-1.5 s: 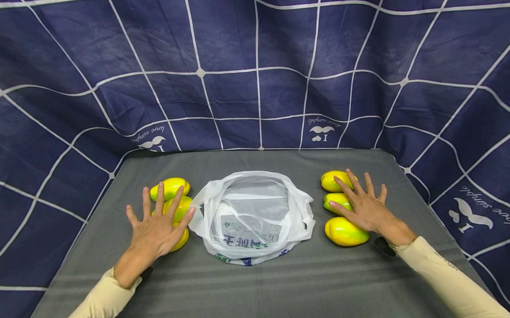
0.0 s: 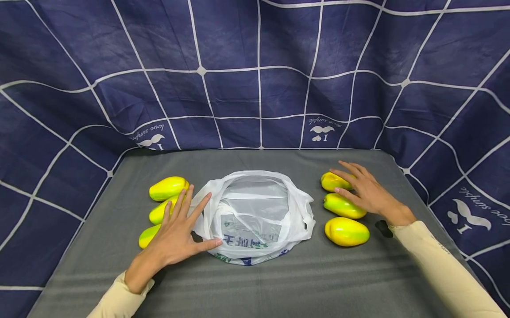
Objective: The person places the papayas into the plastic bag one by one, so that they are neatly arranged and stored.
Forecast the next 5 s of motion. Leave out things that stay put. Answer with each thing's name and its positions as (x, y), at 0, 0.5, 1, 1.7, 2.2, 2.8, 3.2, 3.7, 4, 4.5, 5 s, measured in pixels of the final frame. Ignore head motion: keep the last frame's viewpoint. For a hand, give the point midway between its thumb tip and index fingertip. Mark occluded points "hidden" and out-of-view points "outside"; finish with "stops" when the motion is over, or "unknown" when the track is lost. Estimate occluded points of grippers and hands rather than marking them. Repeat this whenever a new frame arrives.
yellow-green papaya: (336, 182) (336, 182) (336, 182) (335, 181) (333, 179) (323, 178) (314, 181) (301, 182) (291, 185) (276, 193) (254, 207)
right hand: (333, 181) (332, 180) (330, 182) (329, 181) (328, 178) (316, 176) (306, 179) (293, 181) (283, 183) (265, 192) (242, 207)

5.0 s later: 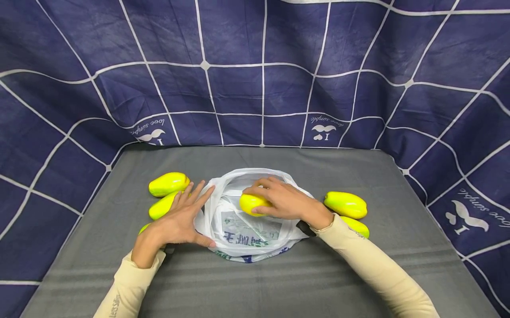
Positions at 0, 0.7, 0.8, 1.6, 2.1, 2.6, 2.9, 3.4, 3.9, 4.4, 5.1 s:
yellow-green papaya: (257, 205) (235, 227) (235, 228) (231, 233) stops
right hand: (244, 205) (220, 226) (219, 227) (215, 230) (216, 229) (218, 225) (225, 216) (260, 192) (304, 182) (335, 188) (340, 198)

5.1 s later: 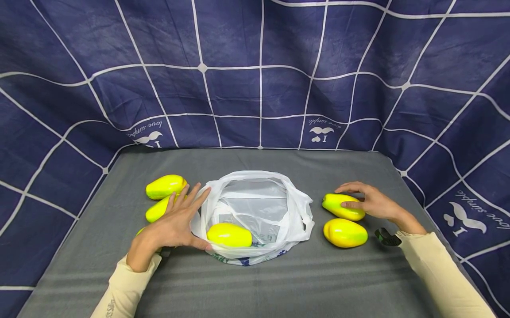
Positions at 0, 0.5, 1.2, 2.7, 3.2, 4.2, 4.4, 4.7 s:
yellow-green papaya: (343, 207) (344, 208) (341, 204) (323, 192) (311, 191) (291, 204) (286, 208) (278, 214)
right hand: (338, 200) (336, 202) (334, 198) (317, 187) (305, 187) (284, 203) (279, 207) (269, 215)

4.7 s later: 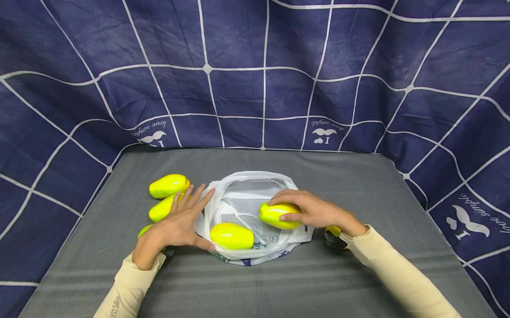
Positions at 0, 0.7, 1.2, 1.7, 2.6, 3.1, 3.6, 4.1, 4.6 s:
yellow-green papaya: (280, 215) (275, 230) stops
yellow-green papaya: (335, 233) (335, 233) (335, 233) (335, 233) (335, 233) (335, 233) (335, 233) (335, 233) (351, 235)
right hand: (272, 215) (266, 231) (265, 234) (265, 232) (282, 217) (310, 216) (326, 224) (330, 232) (330, 233)

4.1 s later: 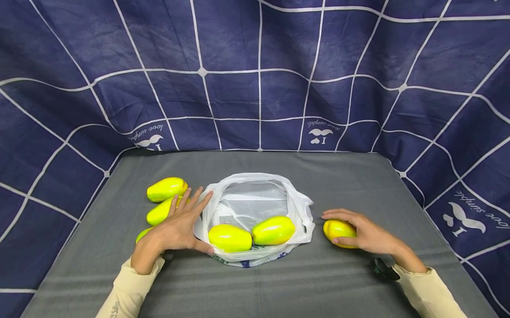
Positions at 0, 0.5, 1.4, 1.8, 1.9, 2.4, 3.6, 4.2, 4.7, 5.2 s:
yellow-green papaya: (343, 233) (342, 231) (341, 227) (338, 221) (335, 220) (327, 214) (280, 200) (257, 202) (245, 204) (236, 209)
right hand: (327, 232) (328, 232) (328, 226) (324, 221) (322, 219) (314, 214) (267, 203) (244, 206) (230, 206) (219, 212)

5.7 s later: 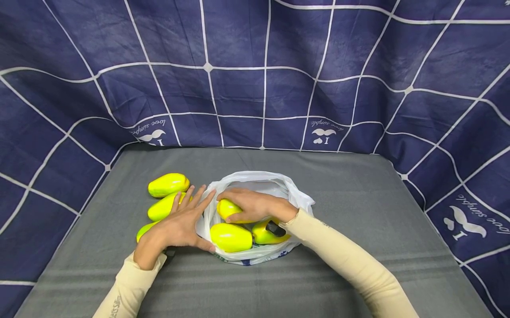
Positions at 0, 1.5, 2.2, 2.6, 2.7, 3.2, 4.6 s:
right hand: (217, 211) (219, 213) (228, 204) (254, 187) (263, 186) (301, 191) (303, 203)

